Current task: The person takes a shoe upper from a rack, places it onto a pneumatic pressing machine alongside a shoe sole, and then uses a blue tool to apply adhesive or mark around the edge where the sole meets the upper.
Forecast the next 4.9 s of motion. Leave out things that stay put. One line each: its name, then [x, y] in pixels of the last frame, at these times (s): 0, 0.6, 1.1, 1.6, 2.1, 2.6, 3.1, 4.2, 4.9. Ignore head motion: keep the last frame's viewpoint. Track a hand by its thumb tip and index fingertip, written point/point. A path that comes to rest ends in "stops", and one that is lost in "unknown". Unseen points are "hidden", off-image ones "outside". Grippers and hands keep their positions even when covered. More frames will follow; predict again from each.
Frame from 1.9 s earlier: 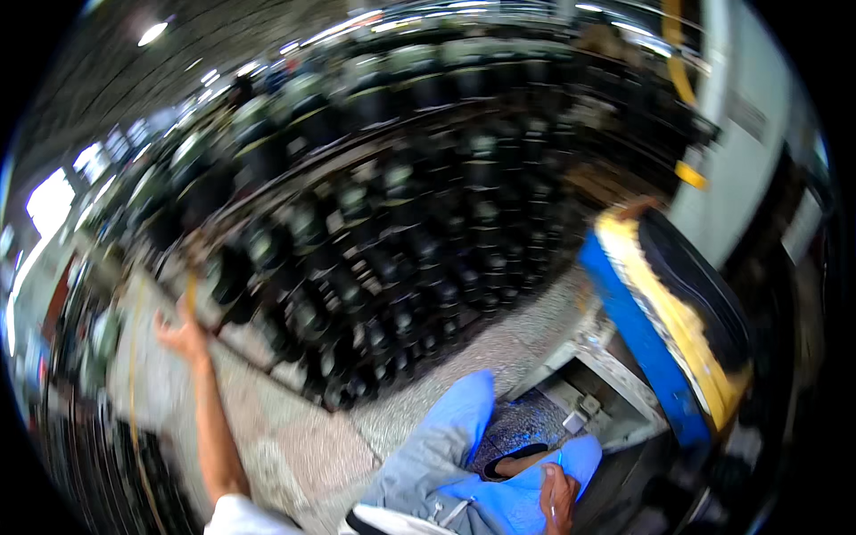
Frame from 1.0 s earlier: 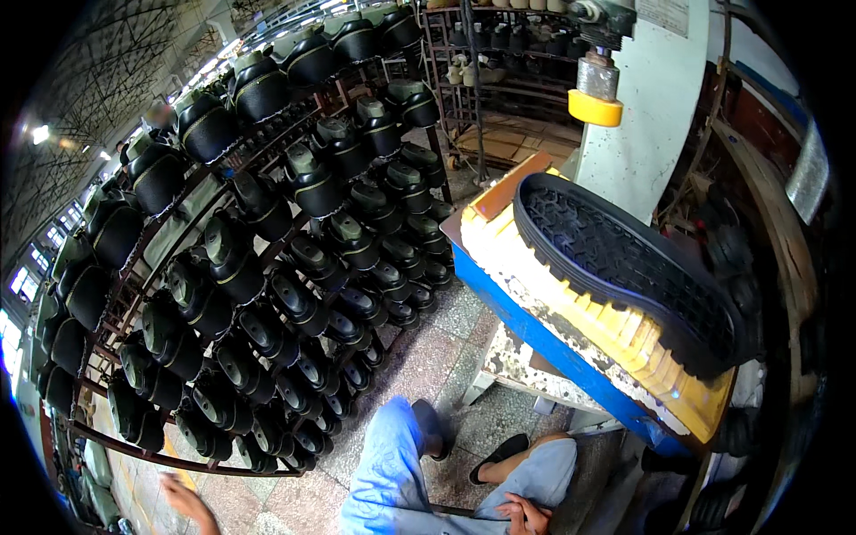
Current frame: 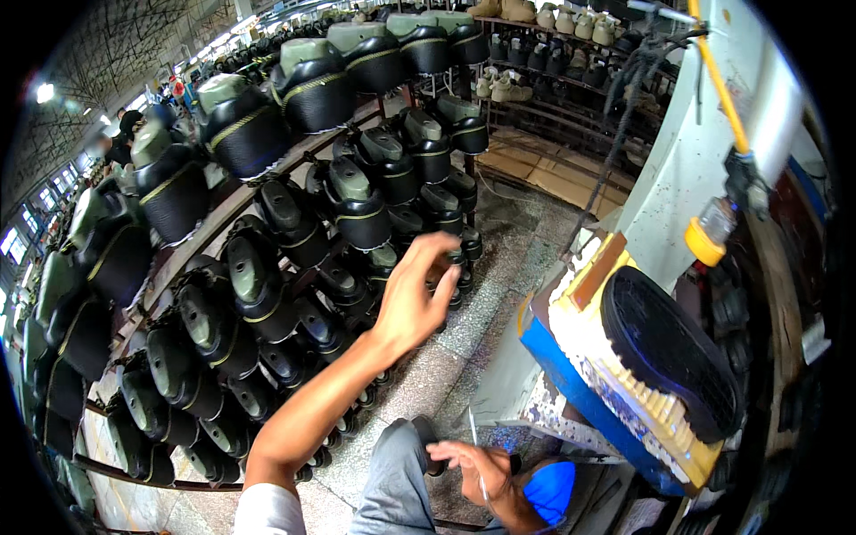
black shoe upper on green last: [465, 39] [465, 39] [472, 35] [494, 35] [471, 195] [410, 350] [436, 371] [427, 51] hidden
blue marking pen: [477, 452] hidden hidden hidden [515, 497] [523, 521] [504, 442] hidden hidden
left hand: [453, 271]/[457, 244] [490, 36]/[422, 11] [491, 46]/[434, 11] [477, 21]/[452, 20] [302, 410]/[283, 229] [307, 460]/[281, 329] [449, 448]/[389, 346] [428, 24]/[411, 22] [458, 331]/[464, 328]
right hand: [462, 454]/[445, 441] [489, 444]/[474, 439] [492, 437]/[477, 432] [488, 452]/[473, 445] [502, 497]/[489, 486] [515, 527]/[495, 500] [438, 472]/[469, 404] [487, 442]/[473, 426] [520, 478]/[509, 472]

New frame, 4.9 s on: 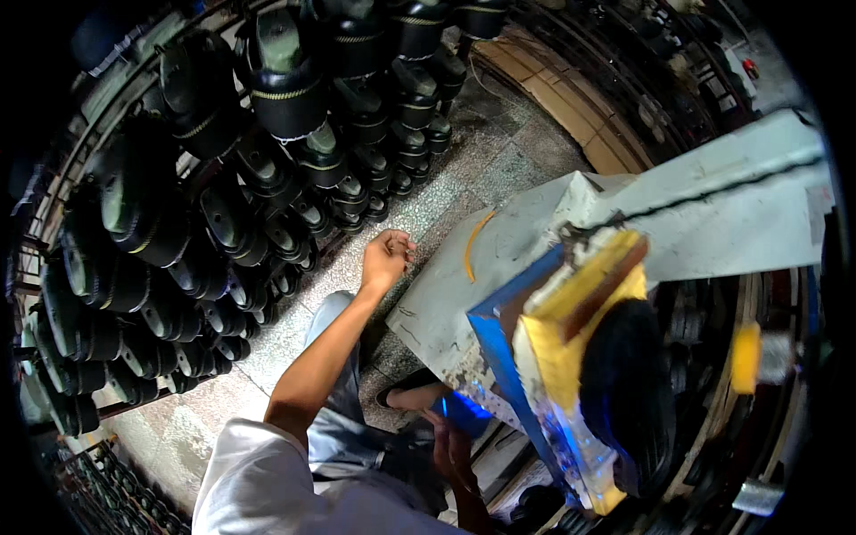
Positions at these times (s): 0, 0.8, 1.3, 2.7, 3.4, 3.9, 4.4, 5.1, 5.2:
metal rack of black shoe uppers: [221, 201] [221, 201] [221, 201] [221, 201] [221, 201] [221, 201] [221, 201] [199, 201] [196, 211]
black shoe upper on green last: hidden hidden [444, 188] [397, 272] [370, 417] [371, 447] [349, 465] [390, 428] [394, 422]
blue marking pen: hidden hidden hidden [435, 429] hidden hidden hidden [437, 490] [437, 480]
left hand: [400, 239]/[408, 237] [395, 180]/[401, 180] [422, 177]/[417, 182] [321, 306]/[355, 262] [332, 469]/[319, 407] [361, 503]/[337, 440] [364, 520]/[328, 459] [65, 394]/[77, 391] [66, 390]/[76, 386]
right hand: [436, 426]/[426, 412] [417, 375]/[413, 375] [422, 392]/[418, 394] [425, 431]/[420, 427] [410, 477]/[417, 424] [381, 494]/[388, 441] [371, 510]/[376, 450] [407, 477]/[407, 424] [413, 471]/[414, 421]

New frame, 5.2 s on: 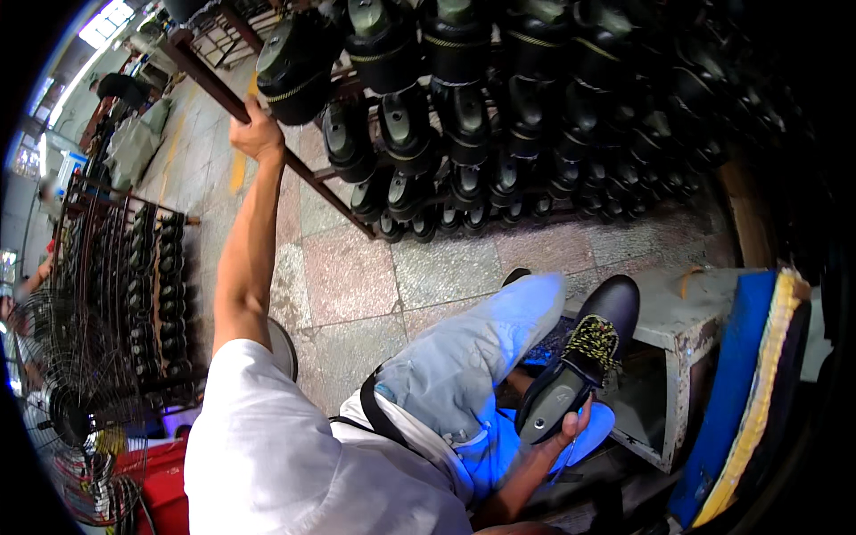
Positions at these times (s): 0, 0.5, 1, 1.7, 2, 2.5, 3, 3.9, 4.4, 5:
metal rack of black shoe uppers: [502, 94] [504, 86] [497, 113] [462, 126] [585, 36] stops
black shoe upper on green last: [580, 361] [580, 350] [584, 354] [582, 361] [568, 381] [624, 478] [801, 357] [784, 392] [788, 374] [787, 391]
blue marking pen: [572, 441] hidden hidden [573, 456] [573, 460] [654, 532] [713, 500] [722, 509] [720, 518] [721, 518]
black rubber sole: [778, 398] [778, 398] [778, 398] [778, 398] [778, 398] [778, 398] [778, 398] [756, 396] [764, 386] [763, 404]
left hand: [253, 89]/[262, 102] [265, 54]/[271, 73] [262, 58]/[266, 77] [279, 98]/[279, 104] [505, 342]/[547, 311] [644, 379]/[695, 395] [785, 326]/[816, 273] [775, 371]/[799, 323] [788, 303]/[810, 284] [772, 351]/[792, 287]
right hand: [572, 415]/[584, 375] [579, 402]/[593, 380] [582, 405]/[589, 376] [574, 415]/[582, 389] [568, 437]/[573, 404] outside/[669, 495] [741, 453]/[767, 449] [738, 456]/[763, 444] [742, 455]/[766, 442] [746, 456]/[768, 446]

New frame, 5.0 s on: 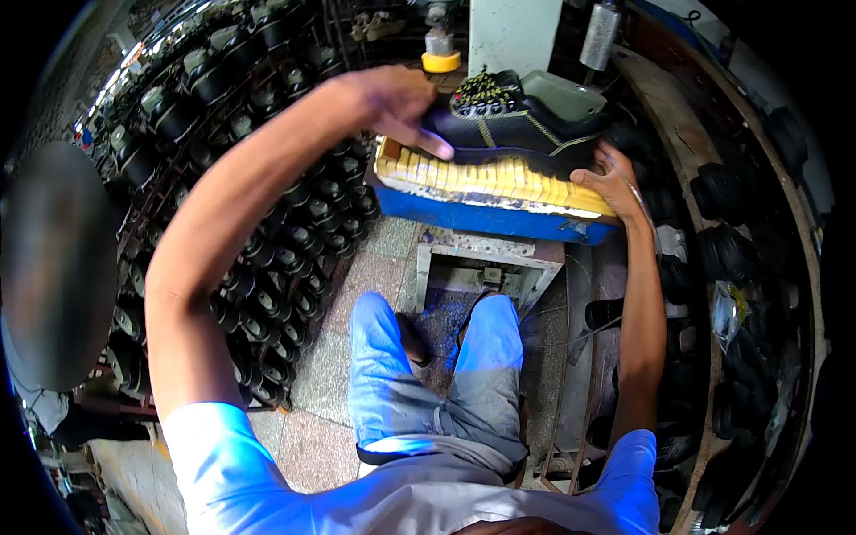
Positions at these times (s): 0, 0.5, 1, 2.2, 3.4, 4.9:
black shoe upper on green last: [511, 120] [500, 122] [496, 119] [487, 117] [515, 176] [465, 158]
blue marking pen: [637, 198] [620, 204] [632, 204] hidden [613, 277] [524, 228]
yellow and blue press turntable: [492, 190] [492, 190] [492, 190] [492, 190] [506, 233] [479, 198]
black rubber sole: [508, 156] [493, 155] [492, 154] [481, 153] [507, 219] [464, 172]
left hand: [439, 155]/[412, 111] [469, 151]/[443, 104] [403, 115]/[402, 88] [400, 117]/[411, 84] [555, 324]/[569, 307] [423, 227]/[417, 214]
right hand: [567, 173]/[585, 134] [561, 184]/[574, 141] [566, 176]/[575, 138] [566, 165]/[577, 144] [631, 292]/[610, 263] [499, 192]/[484, 181]

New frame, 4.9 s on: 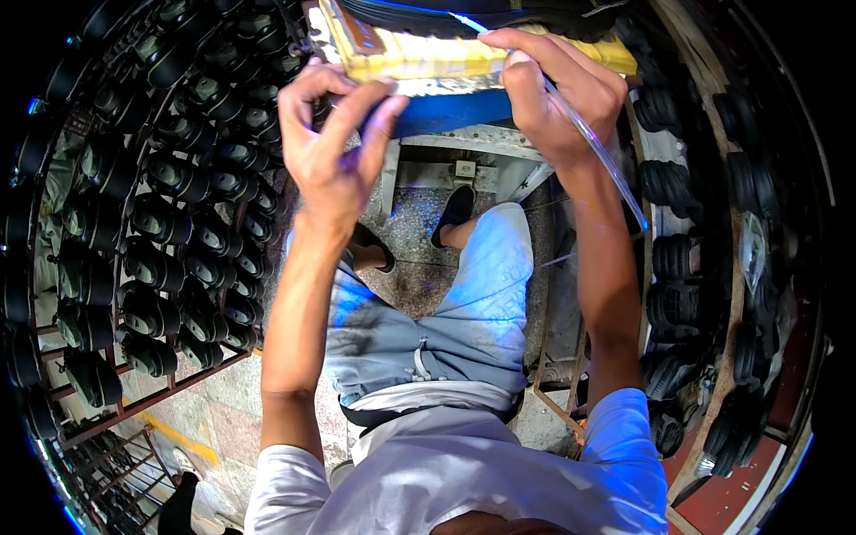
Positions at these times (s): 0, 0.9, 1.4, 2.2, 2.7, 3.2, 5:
black shoe upper on green last: [461, 7] [549, 26] [574, 19] [518, 8] [480, 28] [517, 10] outside
blue marking pen: [559, 104] [647, 168] [578, 111] [695, 206] [714, 233] [685, 223] [642, 124]
yellow and blue press turntable: [468, 74] [529, 109] [497, 67] [471, 83] [449, 96] [471, 68] [475, 65]
black rubber sole: [461, 24] [549, 68] [492, 15] [486, 49] [446, 75] [504, 45] [530, 8]
left hand: [397, 105]/[388, 85] [490, 158]/[500, 137] [320, 50]/[333, 30] outside outside [317, 21]/[326, 12] unknown
right hand: [521, 50]/[496, 35] [616, 115]/[606, 94] [541, 40]/[527, 21] [690, 165]/[679, 136] [705, 193]/[694, 168] [686, 204]/[658, 171] [565, 47]/[579, 12]

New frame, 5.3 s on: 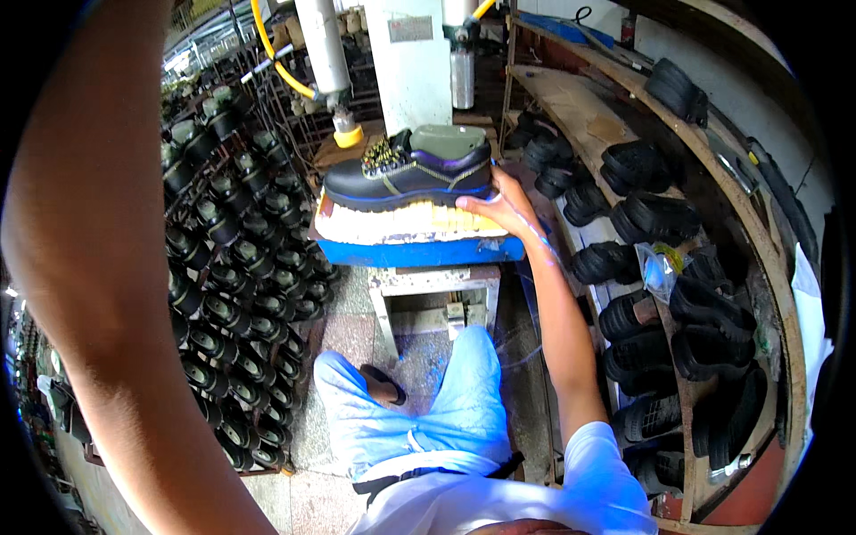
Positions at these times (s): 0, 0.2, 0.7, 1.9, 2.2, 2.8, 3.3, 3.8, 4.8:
black shoe upper on green last: [408, 171] [406, 171] [402, 174] [356, 364] [313, 369] [354, 278] hidden hidden hidden
black rubber sole: [408, 201] [406, 201] [405, 201] [348, 205] [348, 205] hidden hidden hidden hidden
right hand: [459, 202]/[470, 170] [454, 202]/[467, 171] [453, 209]/[461, 174] [408, 404]/[375, 375] [332, 390]/[328, 362] [432, 355]/[438, 358] unknown

